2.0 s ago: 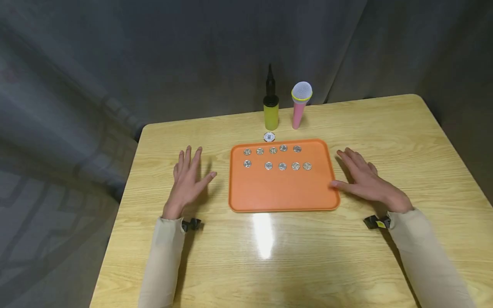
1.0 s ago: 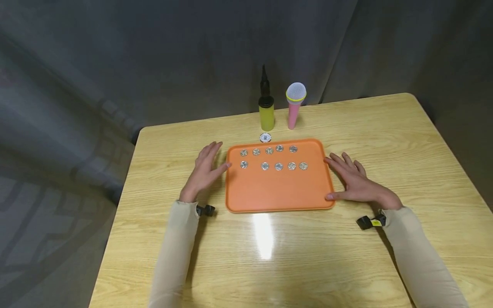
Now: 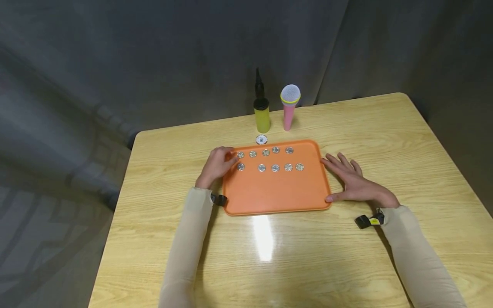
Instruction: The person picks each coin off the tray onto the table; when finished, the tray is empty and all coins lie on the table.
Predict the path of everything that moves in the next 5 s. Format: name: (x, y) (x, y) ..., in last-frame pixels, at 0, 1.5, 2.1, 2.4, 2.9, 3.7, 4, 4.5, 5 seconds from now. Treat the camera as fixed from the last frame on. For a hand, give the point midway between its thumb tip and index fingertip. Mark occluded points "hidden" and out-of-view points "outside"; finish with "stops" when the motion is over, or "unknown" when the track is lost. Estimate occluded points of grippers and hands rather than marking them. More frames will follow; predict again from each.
silver coin: (240, 155) (241, 155) (241, 155) (241, 155) (239, 155) (221, 155) (213, 158) (211, 161) (212, 161)
left hand: (239, 154) (243, 154) (242, 154) (242, 154) (239, 152) (220, 153) (212, 155) (210, 160) (213, 160)

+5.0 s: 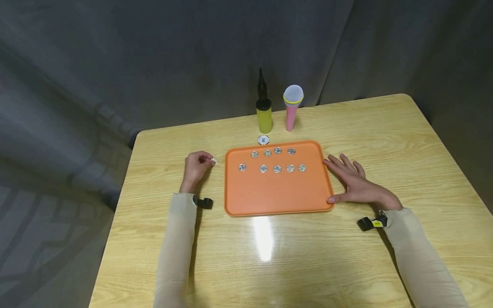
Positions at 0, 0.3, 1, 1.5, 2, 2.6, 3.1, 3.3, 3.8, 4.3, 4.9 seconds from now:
left hand: (215, 160) (217, 159) (219, 159) (219, 153) (233, 147) (248, 148) (254, 151) (255, 151) (258, 153) stops

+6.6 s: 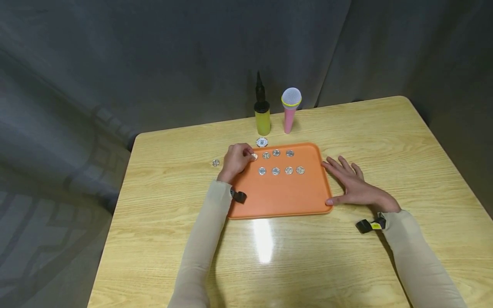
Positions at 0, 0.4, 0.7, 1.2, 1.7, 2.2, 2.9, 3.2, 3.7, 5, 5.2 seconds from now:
silver coin: (254, 157) (254, 157) (251, 156) (242, 155) (229, 156) (221, 156) (210, 158) (207, 162) stops
left hand: (257, 155) (255, 154) (252, 153) (242, 152) (228, 153) (220, 154) (209, 157) (206, 160) (207, 162) (209, 159) (213, 157)

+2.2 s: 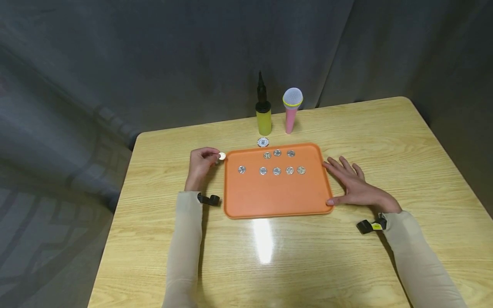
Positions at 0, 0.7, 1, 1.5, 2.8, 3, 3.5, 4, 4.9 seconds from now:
silver coin: (222, 156) (211, 158) (208, 161) stops
left hand: (221, 154) (210, 157) (207, 159) (208, 162) (211, 159) (214, 157) (228, 151) (245, 151) (266, 153)

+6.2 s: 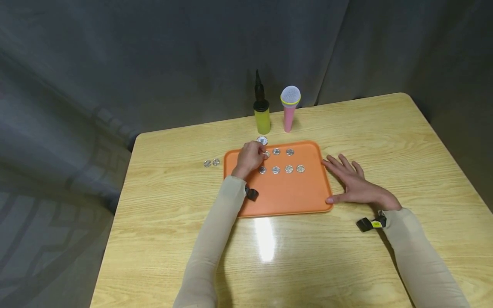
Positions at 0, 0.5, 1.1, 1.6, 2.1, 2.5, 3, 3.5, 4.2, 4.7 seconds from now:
silver coin: (266, 154) (266, 155) (267, 156) (266, 156) (266, 156) (266, 156) (268, 157) (261, 154) (222, 149) (205, 154)
left hand: (270, 154) (270, 155) (268, 154) (268, 154) (268, 153) (269, 154) (271, 154) (263, 151) (222, 148) (205, 153)

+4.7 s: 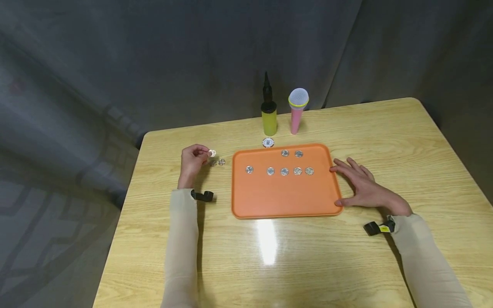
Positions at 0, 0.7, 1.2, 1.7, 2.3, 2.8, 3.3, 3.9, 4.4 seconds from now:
silver coin: (212, 153) (201, 159) (203, 162) stops
left hand: (211, 152) (199, 158) (202, 163) (203, 163) (204, 163) (202, 157) (224, 150) (246, 148) (263, 148)

